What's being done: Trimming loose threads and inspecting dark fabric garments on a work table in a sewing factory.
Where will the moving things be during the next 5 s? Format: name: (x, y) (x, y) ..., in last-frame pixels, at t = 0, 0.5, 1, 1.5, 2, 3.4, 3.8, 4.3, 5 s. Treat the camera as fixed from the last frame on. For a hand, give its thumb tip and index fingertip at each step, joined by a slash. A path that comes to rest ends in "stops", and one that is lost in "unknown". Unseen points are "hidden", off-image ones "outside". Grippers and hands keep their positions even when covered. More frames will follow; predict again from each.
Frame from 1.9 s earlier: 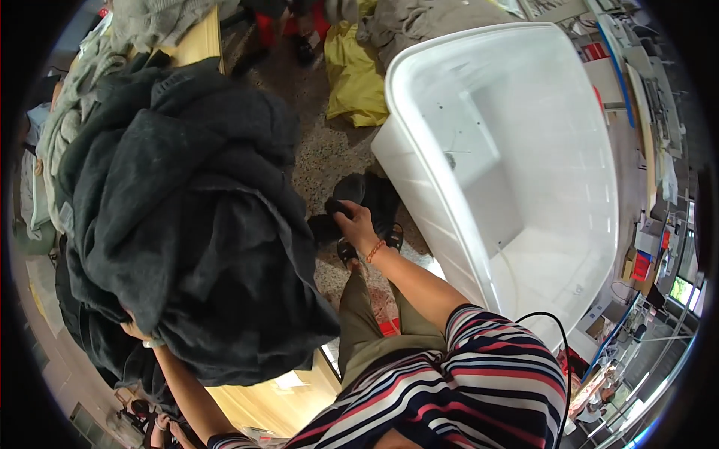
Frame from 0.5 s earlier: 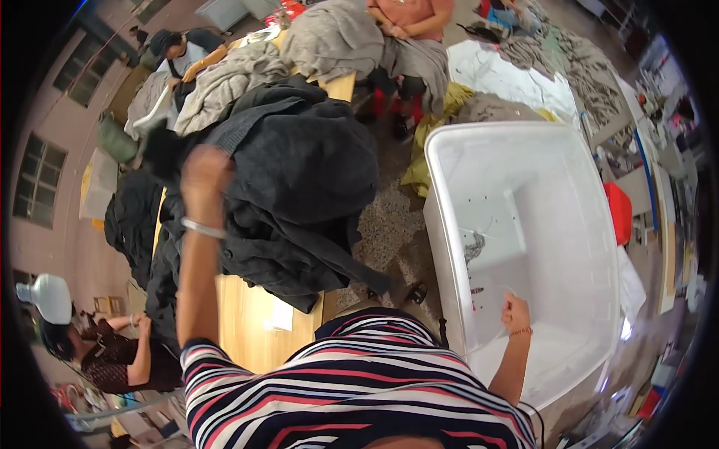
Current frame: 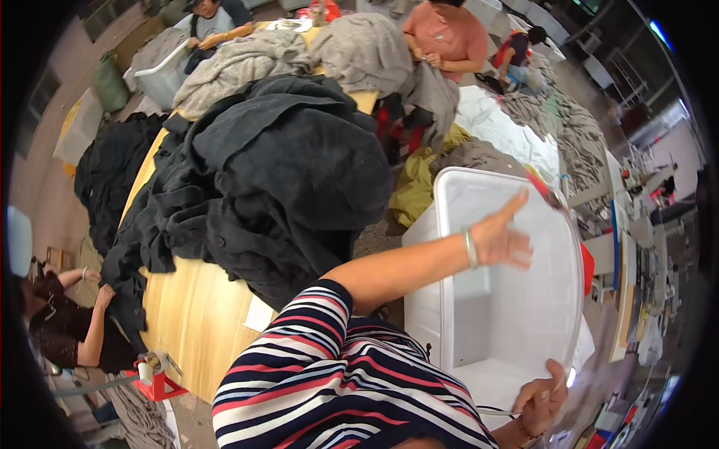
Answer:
red air blow gun with hose: (541, 189) (466, 167) (391, 91) (232, 101) (285, 40) (399, 135) (325, 30) (266, 112) (301, 44)
dark grey knit cardigan: (294, 152) (294, 152) (294, 152) (263, 166) (239, 137) (304, 183) (273, 168) (253, 178) (270, 155)
left hand: (514, 190)/(512, 216) (473, 215)/(446, 165) (262, 208)/(252, 189) (196, 173)/(199, 179) (154, 159)/(160, 155) (301, 225)/(309, 210) (194, 192)/(201, 186) (264, 237)/(232, 231) (216, 214)/(203, 188)
right hand: (543, 386)/(547, 353) (481, 270)/(480, 245) (349, 123)/(350, 102) (241, 114)/(250, 113) (284, 55)/(289, 61) (387, 156)/(395, 155) (320, 52)/(315, 59) (280, 135)/(269, 122) (317, 61)/(324, 54)

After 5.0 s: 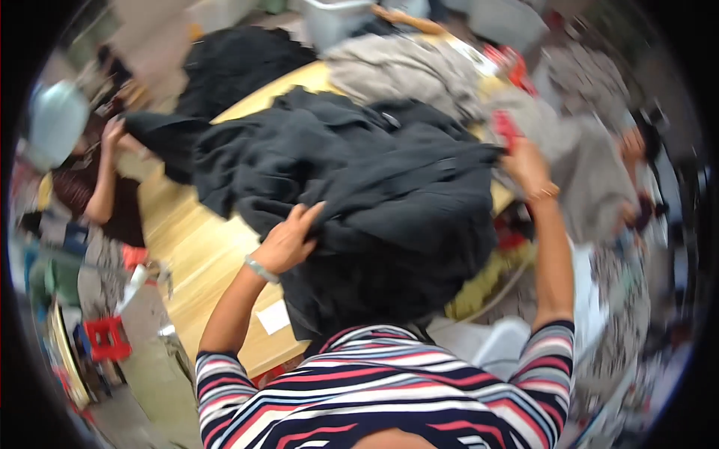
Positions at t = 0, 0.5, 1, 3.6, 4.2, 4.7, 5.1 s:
red air blow gun with hose: (506, 129) (517, 208) (507, 264) (513, 215) (474, 193) (407, 164) (407, 168)
dark grey knit cardigan: (399, 196) (439, 202) (409, 213) (340, 83) (369, 70) stops
left hand: (314, 234)/(319, 199) (443, 206)/(462, 183) (442, 199)/(454, 180) outside (402, 232)/(391, 213) (383, 274)/(372, 247) (271, 301)/(240, 288)
right hand: (507, 160)/(517, 156) (518, 222)/(530, 212) (505, 281)/(510, 268) (497, 217)/(497, 212) (461, 196)/(466, 204) (402, 180)/(416, 189) (400, 187)/(416, 198)

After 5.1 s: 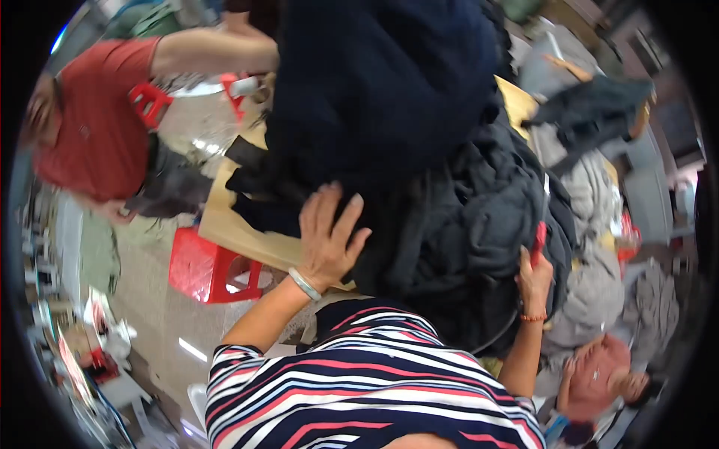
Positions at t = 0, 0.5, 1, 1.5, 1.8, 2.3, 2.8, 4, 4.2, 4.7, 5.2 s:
red air blow gun with hose: (539, 239) (556, 235) (496, 142) (488, 150) (500, 149) (536, 190) (579, 233) (527, 337) (582, 357) (594, 240) (589, 275)
dark grey buttoned cardigan: (483, 208) (483, 208) (483, 208) (483, 208) (483, 208) (483, 208) (483, 208) (492, 246) (535, 245) (531, 212) (531, 210)
bundle of black and navy garments: (376, 101) (376, 101) (418, 122) (421, 130) (422, 126) (463, 111) (544, 137) stops
left hand: (366, 231)/(360, 197) (363, 129)/(337, 111) (367, 113)/(358, 116) (366, 127)/(362, 127) (343, 127)/(343, 130) (429, 191)/(417, 178) (375, 125)/(374, 118) (468, 143)/(474, 130) (460, 59)/(466, 42) (499, 129)/(498, 119) (507, 157)/(506, 165)
right hand: (523, 246)/(522, 264) (540, 242)/(532, 250) (483, 143)/(493, 162) (466, 153)/(482, 164) (486, 160)/(493, 170) (523, 201)/(519, 199) (565, 238)/(558, 229) (505, 348)/(527, 342) (561, 356)/(578, 351) (582, 250)/(589, 250) (576, 278)/(579, 281)

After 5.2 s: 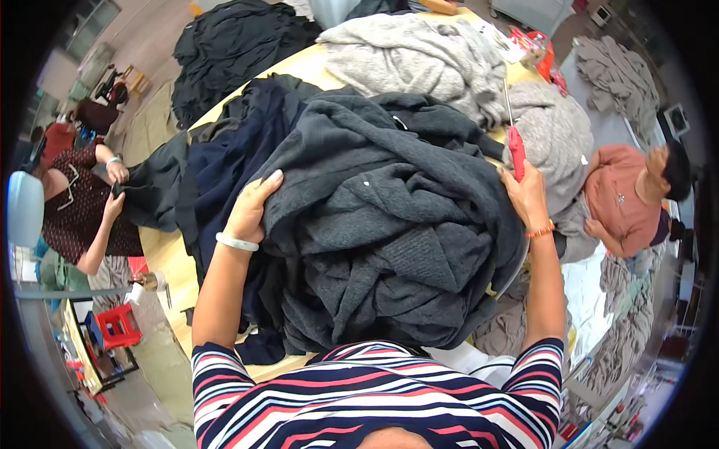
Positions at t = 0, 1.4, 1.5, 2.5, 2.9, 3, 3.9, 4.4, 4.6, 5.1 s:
red air blow gun with hose: (516, 149) (567, 120) (570, 125) (528, 184) (525, 213) (552, 208) (399, 156) (414, 13) (353, 111) (294, 129)
dark grey buttoned cardigan: (376, 168) (390, 200) (396, 202) (422, 197) (437, 197) (434, 185) (315, 233) (302, 166) (300, 220) (287, 218)
left hand: (281, 176)/(296, 175) (345, 283)/(344, 271) (354, 289)/(354, 275) (316, 231)/(305, 195) (433, 167)/(436, 161) (443, 163)/(452, 159) (241, 309)/(227, 294) (199, 218)/(212, 205) (168, 254)/(181, 241) (209, 231)/(214, 216)
right hand: (501, 170)/(511, 165) (550, 137)/(548, 140) (552, 138)/(549, 144) (498, 219)/(522, 189) (507, 233)/(517, 226) (530, 232)/(540, 214) (397, 218)/(415, 165) (401, 59)/(428, 30) (355, 162)/(368, 133) (319, 152)/(314, 140)

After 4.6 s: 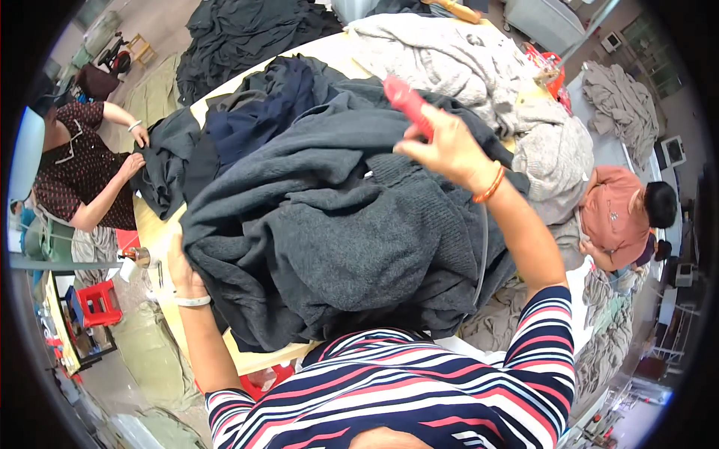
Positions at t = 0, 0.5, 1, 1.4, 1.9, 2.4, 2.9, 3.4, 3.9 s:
red air blow gun with hose: (406, 101) (336, 109) (370, 51) (362, 147) (564, 84) (544, 215) (516, 285) (440, 317) (369, 303)
dark grey buttoned cardigan: (326, 202) (317, 197) (332, 211) (334, 205) (395, 184) (383, 226) (379, 212) (353, 220) (351, 219)
left hand: (178, 225)/(194, 211) (235, 201)/(242, 186) (219, 252)/(237, 240) (280, 251)/(266, 217) (217, 269)/(218, 252) (430, 255)/(452, 227) (449, 210)/(455, 199) (354, 258)/(353, 224) (297, 272)/(293, 243)
right hand: (401, 149)/(415, 124) (358, 135)/(355, 124) (377, 94)/(391, 71) (379, 182)/(379, 160) (561, 136)/(570, 102) (537, 236)/(552, 233) (517, 302)/(527, 291) (448, 335)/(459, 320) (397, 319)/(408, 308)

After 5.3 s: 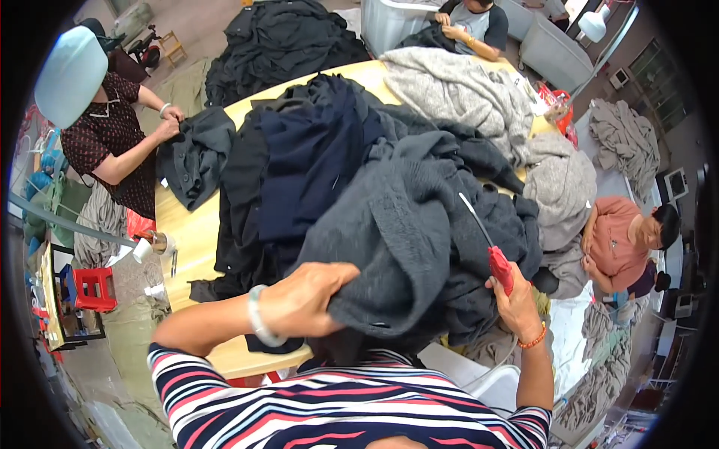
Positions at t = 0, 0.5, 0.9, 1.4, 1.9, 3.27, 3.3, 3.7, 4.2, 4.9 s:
red air blow gun with hose: (500, 267) (523, 251) (521, 258) (497, 234) (507, 245) (461, 252) (463, 254) (459, 262) (466, 280) (516, 289)
dark grey buttoned cardigan: (388, 236) outside (236, 93) (264, 199) (184, 150) (198, 163) stops
left hand: (345, 312)/(360, 288) outside (264, 81)/(268, 88) (240, 217)/(242, 202) (152, 129)/(159, 126) (108, 150)/(144, 118) (91, 148)/(132, 104) (53, 117)/(80, 59) unknown
right hand: (496, 277)/(496, 268) (518, 261)/(519, 251) (515, 265)/(514, 258) (492, 246)/(490, 238) (501, 257)/(500, 244) (455, 265)/(454, 247) (458, 265)/(457, 250) (457, 274)/(460, 263) (465, 291)/(467, 281) (500, 298)/(504, 298)

